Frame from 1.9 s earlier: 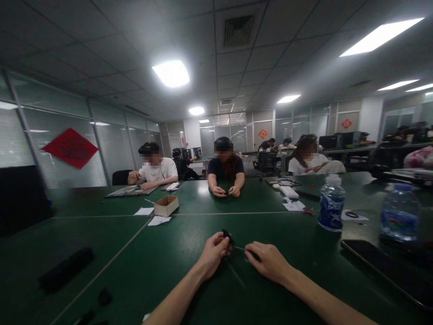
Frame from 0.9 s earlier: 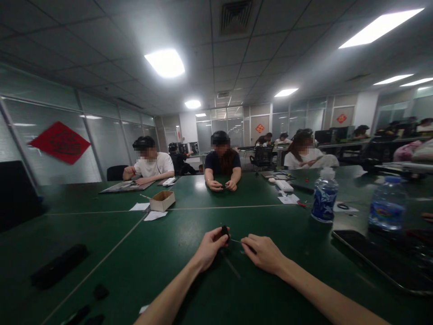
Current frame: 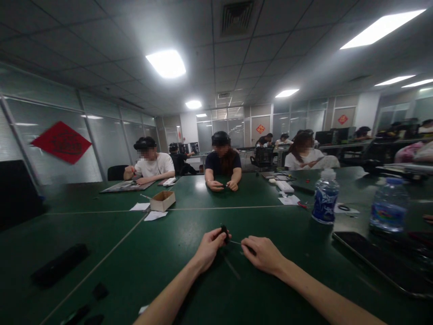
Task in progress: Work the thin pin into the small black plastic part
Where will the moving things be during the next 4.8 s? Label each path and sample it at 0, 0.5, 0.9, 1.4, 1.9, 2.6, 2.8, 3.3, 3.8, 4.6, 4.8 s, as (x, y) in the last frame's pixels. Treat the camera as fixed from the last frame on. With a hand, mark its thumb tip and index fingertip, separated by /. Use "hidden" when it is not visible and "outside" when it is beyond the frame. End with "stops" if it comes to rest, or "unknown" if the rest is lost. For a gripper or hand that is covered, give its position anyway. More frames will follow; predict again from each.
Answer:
right hand: (244, 246)/(243, 250) (245, 246)/(243, 248) (244, 247)/(240, 247) (244, 250)/(236, 242) (244, 250)/(235, 241) (245, 240)/(239, 236) (243, 246)/(237, 243) stops

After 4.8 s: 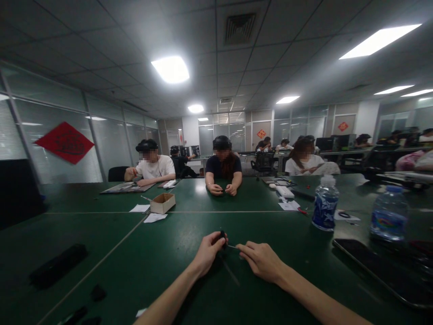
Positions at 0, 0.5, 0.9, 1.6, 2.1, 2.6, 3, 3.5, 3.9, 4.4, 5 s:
thin metal pin tool with black handle: (238, 248) (244, 236) (238, 249) (237, 251) (238, 249) (239, 249) (238, 249) (239, 246) (239, 250) (240, 250) (246, 236)
left hand: (227, 239)/(229, 236) (232, 243)/(235, 244) (227, 239)/(229, 236) (226, 239)/(228, 235) (226, 238)/(228, 236) (226, 238)/(228, 236) (226, 237)/(228, 238) (224, 235)/(226, 235) (225, 238)/(228, 235) (227, 239)/(230, 238) (232, 244)/(235, 245)
right hand: (243, 255)/(235, 249) (247, 240)/(241, 235) (242, 253)/(236, 252) (242, 255)/(236, 254) (242, 253)/(236, 252) (242, 254)/(236, 252) (242, 254)/(236, 251) (242, 251)/(237, 248) (241, 253)/(237, 253) (242, 253)/(237, 253) (247, 239)/(243, 242)

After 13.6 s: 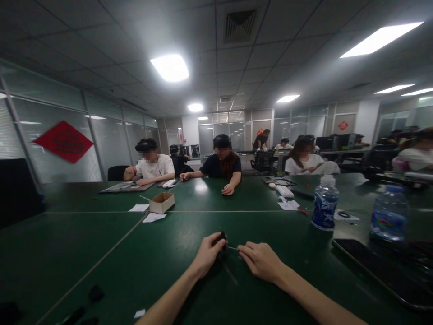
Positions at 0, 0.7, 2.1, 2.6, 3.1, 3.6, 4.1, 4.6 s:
left hand: (227, 240)/(229, 237) (227, 241)/(229, 238) (221, 236)/(221, 229) (224, 238)/(223, 232) (225, 239)/(226, 233) (227, 242)/(229, 239) (226, 242)/(229, 242) (227, 242)/(229, 243)

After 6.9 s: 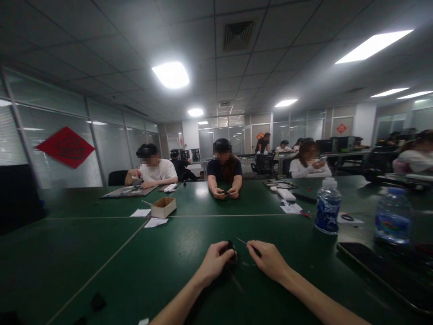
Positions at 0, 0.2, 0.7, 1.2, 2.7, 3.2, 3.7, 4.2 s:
small black plastic part: (230, 248) (229, 248) (226, 246) (222, 245) stops
left hand: (236, 250)/(239, 253) (232, 245)/(234, 243) (228, 244)/(228, 239) (223, 243)/(227, 239) stops

